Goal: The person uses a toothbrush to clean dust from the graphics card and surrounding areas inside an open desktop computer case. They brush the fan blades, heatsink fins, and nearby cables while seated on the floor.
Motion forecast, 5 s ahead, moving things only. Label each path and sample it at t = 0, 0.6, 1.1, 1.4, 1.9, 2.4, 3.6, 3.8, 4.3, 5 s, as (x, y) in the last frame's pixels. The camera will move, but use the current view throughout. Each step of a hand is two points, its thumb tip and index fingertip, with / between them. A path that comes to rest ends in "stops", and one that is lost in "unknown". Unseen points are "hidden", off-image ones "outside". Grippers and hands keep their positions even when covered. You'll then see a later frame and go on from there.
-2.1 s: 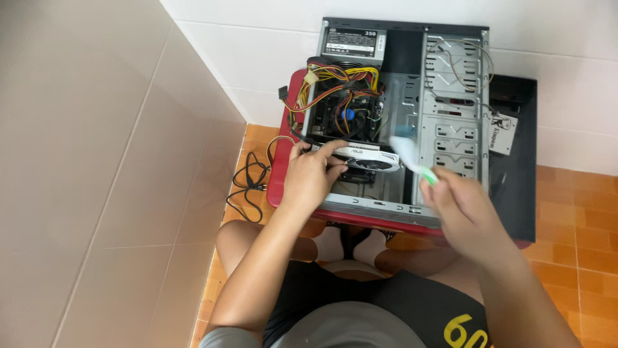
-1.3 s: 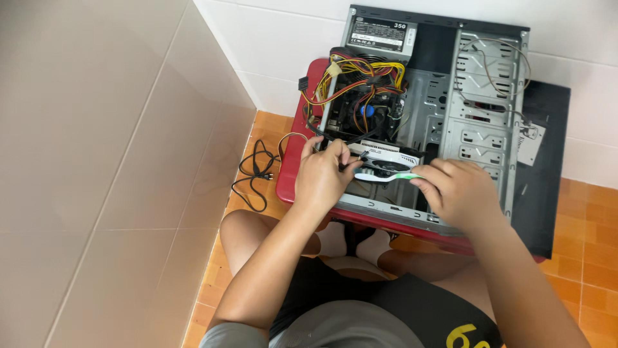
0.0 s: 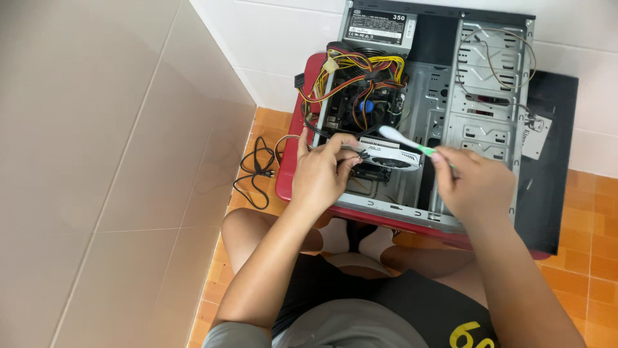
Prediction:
green and white toothbrush: (421, 148) (411, 162) (412, 166) (412, 164) (404, 171) (411, 166) (433, 131) (433, 111) (423, 126) (421, 126)
left hand: (355, 160)/(356, 147) (360, 165)/(360, 134) (362, 168)/(361, 136) (362, 167)/(360, 139) (357, 166)/(357, 163) (363, 162)/(361, 159) (364, 137)/(368, 131) (369, 124)/(371, 119) (368, 128)/(373, 124) (369, 129)/(373, 125)
right hand: (439, 153)/(435, 151) (427, 163)/(421, 161) (429, 165)/(423, 164) (429, 165)/(424, 165) (421, 172)/(418, 169) (429, 166)/(423, 165) (449, 136)/(447, 143) (451, 116)/(450, 120) (437, 121)/(436, 127) (438, 121)/(438, 128)

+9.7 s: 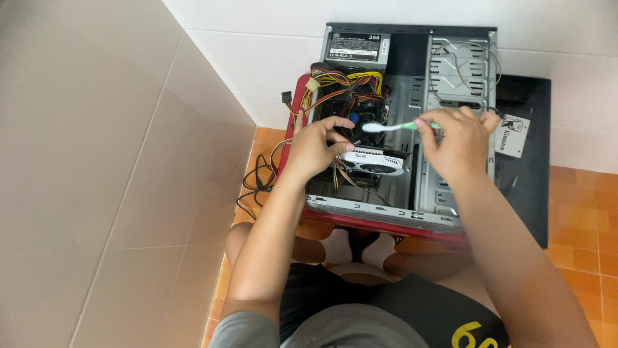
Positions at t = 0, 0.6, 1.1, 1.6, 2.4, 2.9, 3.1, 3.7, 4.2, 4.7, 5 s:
green and white toothbrush: (406, 126) (424, 109) (425, 110) (427, 109) (426, 109) (427, 110) stops
multicoloured wire bundle with black connectors: (339, 166) (339, 173) (342, 183) (362, 169) (341, 178) (298, 160) (298, 159) (358, 182) (363, 181) (384, 165) (383, 160)
left hand: (354, 148)/(354, 127) (351, 167)/(357, 158) (344, 186)/(347, 184) (365, 167)/(369, 166) (348, 182)/(340, 180) (333, 171)/(328, 177) (333, 171)/(331, 178) (348, 180)/(344, 177) (357, 185)/(358, 181) (380, 168)/(383, 160) (379, 169)/(380, 159)
right hand: (420, 122)/(421, 123) (438, 114)/(441, 110) (441, 120)/(447, 114) (439, 121)/(445, 114) (437, 122)/(442, 116) (437, 120)/(442, 116) (437, 120)/(443, 115) (438, 122)/(442, 116) (437, 122)/(441, 116) (399, 147)/(400, 138) (393, 165)/(404, 168)

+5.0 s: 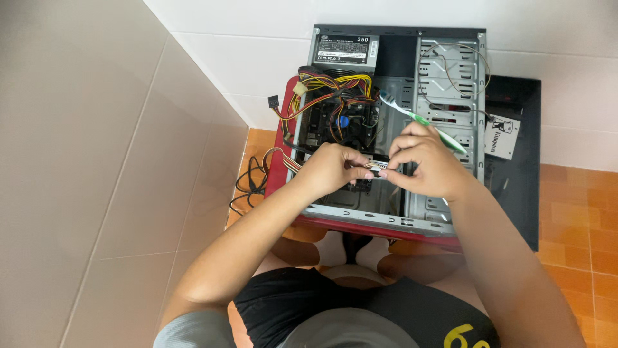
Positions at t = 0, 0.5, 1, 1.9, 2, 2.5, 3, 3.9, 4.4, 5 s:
multicoloured wire bundle with black connectors: (373, 167) (363, 174) (365, 175) (372, 172) (373, 171) (369, 174) (365, 181) (296, 169) stops
left hand: (369, 176)/(370, 166) (358, 187)/(352, 182) (358, 183)/(353, 180) (365, 176)/(370, 170) (363, 175)/(368, 170) (355, 179)/(359, 175) (353, 179)/(351, 184) (374, 192)/(379, 192) (367, 182)/(365, 179) (358, 181)/(355, 188)
right hand: (383, 173)/(394, 176) (374, 184)/(386, 184) (371, 186)/(384, 187) (373, 170)/(372, 163) (374, 169)/(375, 163) (376, 173)/(380, 168) (379, 183)/(381, 175) (383, 166)/(399, 169) (383, 155)/(401, 163) (385, 152)/(405, 160)

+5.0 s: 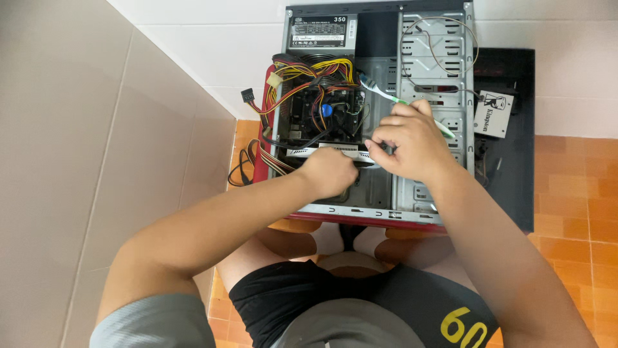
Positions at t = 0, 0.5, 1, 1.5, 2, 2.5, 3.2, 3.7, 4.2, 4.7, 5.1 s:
left hand: (345, 172)/(342, 181) (351, 180)/(345, 184) (359, 179)/(352, 183) stops

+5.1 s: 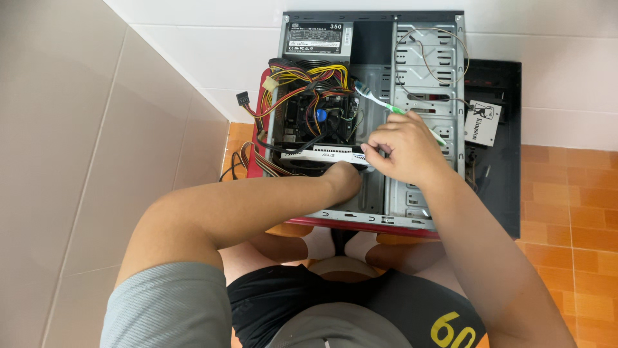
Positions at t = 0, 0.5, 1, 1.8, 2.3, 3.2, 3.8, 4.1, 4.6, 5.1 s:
thin brown wire with black plug: (425, 60) (425, 60) (425, 60) (425, 60) (425, 60) (433, 60) (392, 142) (376, 183) (361, 202) (360, 167)
left hand: (349, 183)/(346, 184) (350, 183)/(346, 184) (351, 183)/(347, 184) (351, 183)/(347, 184) (350, 186)/(345, 187) (352, 184)/(347, 173) (363, 146)/(364, 102) (369, 145)/(381, 136) (316, 166)/(334, 160) (298, 179)/(313, 172)
right hand: (363, 146)/(385, 157) (364, 147)/(386, 158) (364, 148)/(385, 158) (363, 149)/(383, 159) (363, 149)/(384, 159) (443, 77)/(441, 80) (428, 144)/(420, 142) (398, 181)/(391, 182) (468, 104)/(455, 98) (432, 121)/(434, 120)

